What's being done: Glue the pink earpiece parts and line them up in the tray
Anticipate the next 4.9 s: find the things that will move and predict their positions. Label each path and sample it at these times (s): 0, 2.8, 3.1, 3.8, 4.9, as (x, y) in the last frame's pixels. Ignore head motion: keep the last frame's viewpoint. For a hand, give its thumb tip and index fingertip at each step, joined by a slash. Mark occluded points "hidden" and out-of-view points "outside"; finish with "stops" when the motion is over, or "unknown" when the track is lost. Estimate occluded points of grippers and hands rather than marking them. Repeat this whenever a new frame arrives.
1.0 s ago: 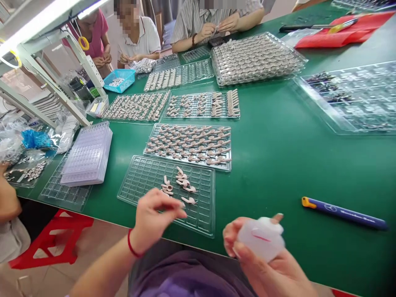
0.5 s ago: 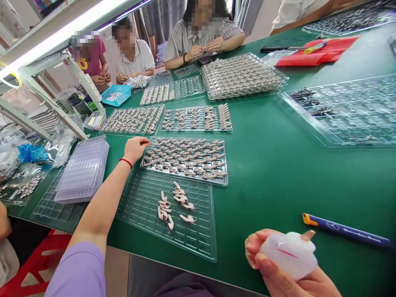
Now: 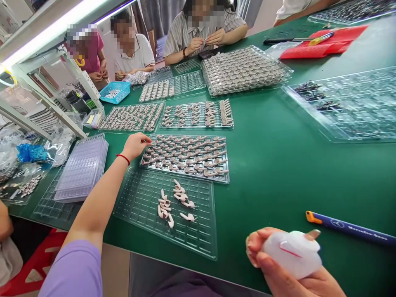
translucent glue bottle: hidden hidden (241, 275) (234, 280) outside
pink earpiece shell: (177, 184) (177, 248) (199, 281) outside (192, 285)
left hand: (151, 144)/(154, 145) (173, 255)/(178, 248) (199, 290)/(204, 280) outside (196, 284)/(193, 291)

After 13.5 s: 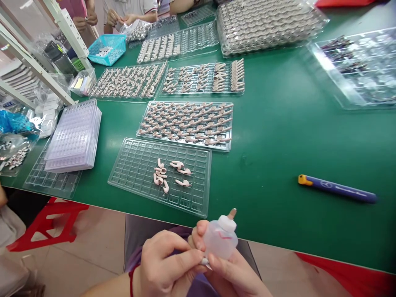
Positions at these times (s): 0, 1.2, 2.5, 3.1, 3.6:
translucent glue bottle: (221, 238) (299, 217) (297, 203) (281, 200) (275, 202)
pink earpiece shell: (204, 261) (189, 185) (204, 150) stops
pink earpiece shell: (177, 165) (177, 165) (177, 165) (166, 154) (175, 152)
left hand: (197, 264)/(206, 257) (184, 191)/(187, 188) (185, 152)/(184, 154) (165, 157)/(170, 159) (173, 160)/(176, 158)
right hand: (210, 255)/(201, 235) (268, 222)/(260, 206) (265, 205)/(266, 194) (254, 203)/(253, 193) (248, 204)/(250, 192)

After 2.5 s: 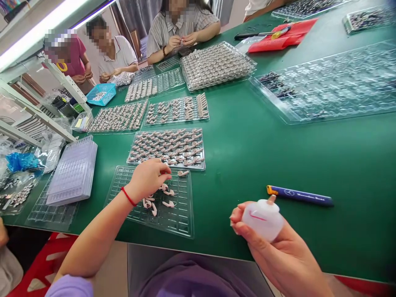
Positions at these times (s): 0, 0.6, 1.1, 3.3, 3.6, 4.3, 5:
translucent glue bottle: (263, 219) (251, 217) (247, 219) hidden hidden (209, 260) (228, 274)
pink earpiece shell: (164, 187) (154, 180) (158, 179) (169, 240) (181, 256) (195, 289) (199, 296)
left hand: (171, 177)/(170, 178) (154, 183)/(159, 184) (158, 186)/(161, 184) (163, 248)/(170, 242) (175, 263)/(181, 257) (192, 295)/(201, 288) outside/(199, 293)
right hand: (238, 223)/(240, 212) (228, 222)/(231, 212) (224, 223)/(228, 211) unknown

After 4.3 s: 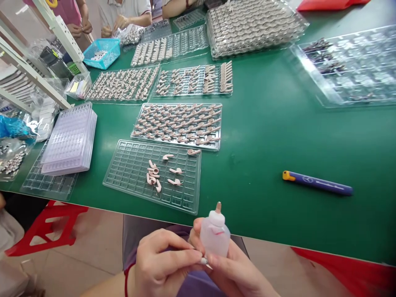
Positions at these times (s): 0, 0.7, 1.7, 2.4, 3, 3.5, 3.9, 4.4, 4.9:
translucent glue bottle: (215, 234) (235, 249) (245, 280) (242, 281) (239, 275) (235, 263) (248, 259) (268, 201) (269, 202)
pink earpiece shell: (202, 261) (207, 267) (204, 268) (204, 271) (204, 269) (202, 267) (196, 262) (190, 243) (195, 251)
left hand: (195, 264)/(206, 259) (191, 267)/(205, 263) (185, 271)/(203, 268) (186, 270)/(201, 270) (187, 264)/(202, 266) (189, 264)/(200, 265) (193, 265)/(198, 260) (190, 244)/(195, 246) (194, 253)/(197, 253)
right hand: (212, 256)/(197, 235) (215, 265)/(210, 238) (214, 272)/(220, 256) (210, 269)/(216, 255) (208, 271)/(215, 256) (209, 267)/(215, 248) (217, 250)/(225, 238) (251, 208)/(278, 189) (211, 251)/(200, 246)

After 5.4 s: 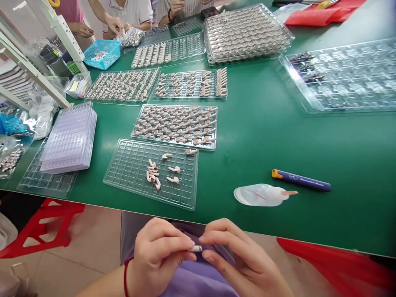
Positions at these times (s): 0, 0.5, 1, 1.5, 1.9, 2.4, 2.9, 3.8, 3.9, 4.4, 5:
pink earpiece shell: (196, 248) (198, 250) (195, 244) (191, 239) (194, 244) (196, 247) (200, 253) (200, 253) (200, 253) (205, 257) (200, 252)
left hand: (196, 256)/(198, 248) (183, 258)/(194, 253) (192, 250)/(193, 242) (193, 246)/(194, 239) (196, 250)/(197, 244) (197, 253)/(199, 248) (196, 256)/(202, 252) (188, 254)/(200, 253) (188, 254)/(201, 252) (194, 277)/(206, 260) (195, 257)/(195, 256)
right hand: (206, 249)/(202, 245) (206, 251)/(201, 251) (210, 245)/(205, 243) (209, 241)/(203, 241) (205, 243)/(199, 244) (206, 248)/(198, 248) (207, 249)/(207, 242) (209, 242)/(208, 238) (208, 241)/(208, 238) (201, 230)/(202, 232) (218, 245)/(223, 249)

